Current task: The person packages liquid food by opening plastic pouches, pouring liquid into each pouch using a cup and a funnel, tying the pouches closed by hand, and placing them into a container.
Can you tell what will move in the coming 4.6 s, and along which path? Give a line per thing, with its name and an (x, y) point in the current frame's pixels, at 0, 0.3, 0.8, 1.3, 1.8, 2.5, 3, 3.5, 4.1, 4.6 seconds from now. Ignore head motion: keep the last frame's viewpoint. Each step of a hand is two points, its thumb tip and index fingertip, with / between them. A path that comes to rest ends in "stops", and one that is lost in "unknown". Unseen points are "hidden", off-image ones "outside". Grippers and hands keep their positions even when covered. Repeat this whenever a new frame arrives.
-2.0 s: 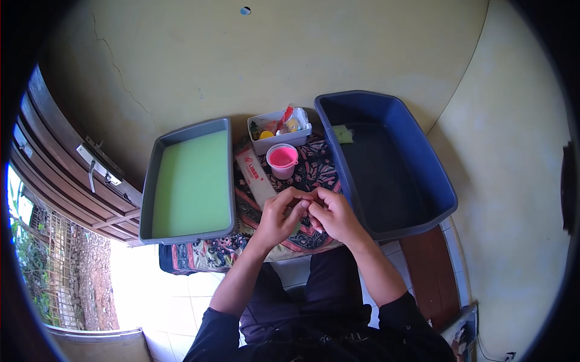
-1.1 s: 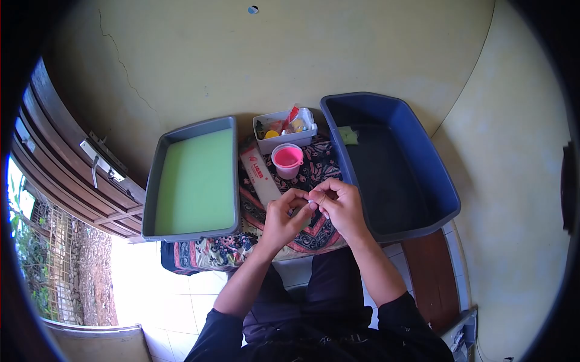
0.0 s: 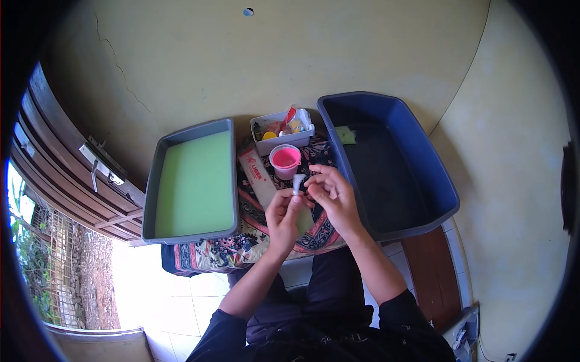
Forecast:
tied pouch of green liquid: (304, 217) (300, 196) (311, 194) (338, 174) (361, 138) (351, 144) stops
left hand: (305, 199)/(306, 199) (277, 184)/(280, 181) (292, 182)/(292, 179) (322, 162)/(322, 161) (351, 134)/(347, 129) (341, 135)/(339, 135) (343, 136)/(338, 137) (342, 140)/(339, 137) (336, 147)/(332, 145) (290, 205)/(287, 205)
right hand: (311, 185)/(310, 174) (299, 211)/(302, 193) (311, 202)/(314, 195) (347, 179)/(347, 176) (373, 139)/(368, 132) (358, 145)/(356, 142) (353, 147)/(352, 145) (356, 151)/(355, 145) (353, 154)/(353, 150) (298, 213)/(286, 208)

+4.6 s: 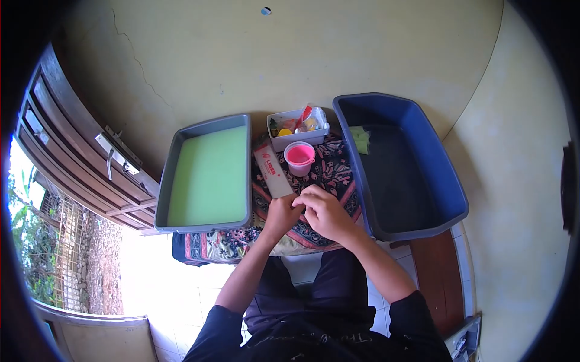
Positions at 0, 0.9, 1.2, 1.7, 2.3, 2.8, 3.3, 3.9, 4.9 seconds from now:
clear plastic pouch: hidden hidden hidden hidden hidden hidden hidden (297, 200) (295, 218)
left hand: (302, 201)/(299, 201) (286, 211)/(280, 199) (282, 204)/(279, 203) (281, 203)/(279, 202) (283, 204)/(282, 202) (282, 206)/(281, 201) (287, 213)/(290, 197) (290, 201)/(290, 195) (290, 201)/(298, 196)
right hand: (309, 208)/(297, 203) (294, 208)/(293, 202) (294, 210)/(289, 203) (291, 207)/(290, 203) (295, 210)/(291, 205) (293, 209)/(291, 204) (292, 205)/(293, 201) (306, 198)/(306, 197) (296, 234)/(300, 231)

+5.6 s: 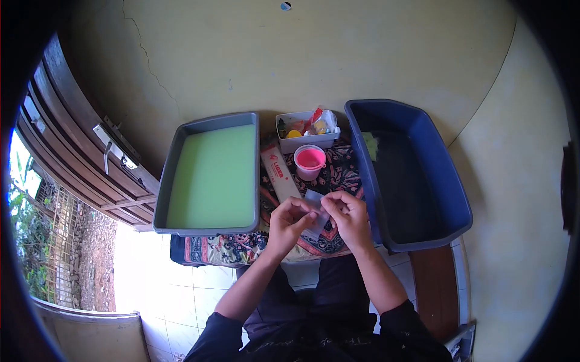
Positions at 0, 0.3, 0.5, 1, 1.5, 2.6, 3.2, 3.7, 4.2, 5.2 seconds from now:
clear plastic pouch: (314, 214) (310, 220) (306, 215) (300, 207) (298, 208) (300, 209) (303, 210) (293, 206) (289, 206) (304, 218)
pink funnel: (310, 158) (310, 158) (310, 158) (308, 158) (314, 152) (318, 165) (303, 175) (282, 167) (275, 170) (303, 184)
translucent plastic cup: (309, 170) (309, 170) (309, 170) (309, 170) (309, 170) (309, 170) (309, 170) (310, 162) (313, 161) (311, 142)
left hand: (313, 216)/(315, 210) (303, 200)/(307, 197) (301, 200)/(304, 199) (294, 196)/(293, 195) (292, 196)/(290, 195) (298, 197)/(295, 194) (303, 198)/(301, 191) (289, 189)/(288, 182) (282, 191)/(280, 185) (306, 206)/(303, 196)
right hand: (324, 202)/(323, 200) (313, 199)/(313, 198) (311, 197)/(309, 194) (318, 166)/(315, 159) (325, 158)/(322, 156) (339, 173)/(334, 169) (323, 184)/(316, 182) (327, 158)/(326, 165) (323, 165)/(324, 171) (327, 165)/(331, 170)

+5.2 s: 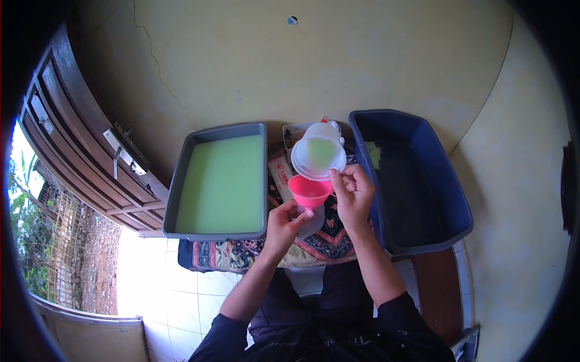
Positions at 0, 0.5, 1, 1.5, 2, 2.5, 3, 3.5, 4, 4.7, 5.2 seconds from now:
clear plastic pouch: (311, 224) (312, 223) (308, 223) (308, 227) (296, 218) (226, 187) (202, 208) (205, 210) (220, 204) (232, 206) (235, 211)
pink funnel: (310, 191) (310, 192) (309, 192) (308, 191) (289, 176) (190, 138) (171, 171) (175, 172) (196, 164) (217, 162) (220, 166)
translucent plastic cup: (319, 152) (319, 150) (318, 150) (317, 150) (345, 142) (282, 140) (239, 174) (235, 180) (229, 128) (210, 119) (214, 130)
left hand: (313, 212)/(310, 203) (312, 212)/(311, 201) (311, 212)/(309, 202) (310, 213)/(309, 203) (295, 202)/(294, 191) (206, 163)/(208, 155) (186, 190)/(187, 183) (189, 190)/(190, 182) (207, 185)/(208, 177) (225, 183)/(227, 179) (227, 186)/(229, 180)
right hand: (333, 173)/(337, 178) (332, 176)/(335, 176) (334, 176)/(337, 177) (332, 182)/(341, 182) (358, 165)/(359, 170) (297, 150)/(301, 159) (244, 182)/(250, 180) (242, 175)/(248, 175) (239, 126)/(243, 134) (223, 120)/(233, 129) (227, 132)/(237, 139)

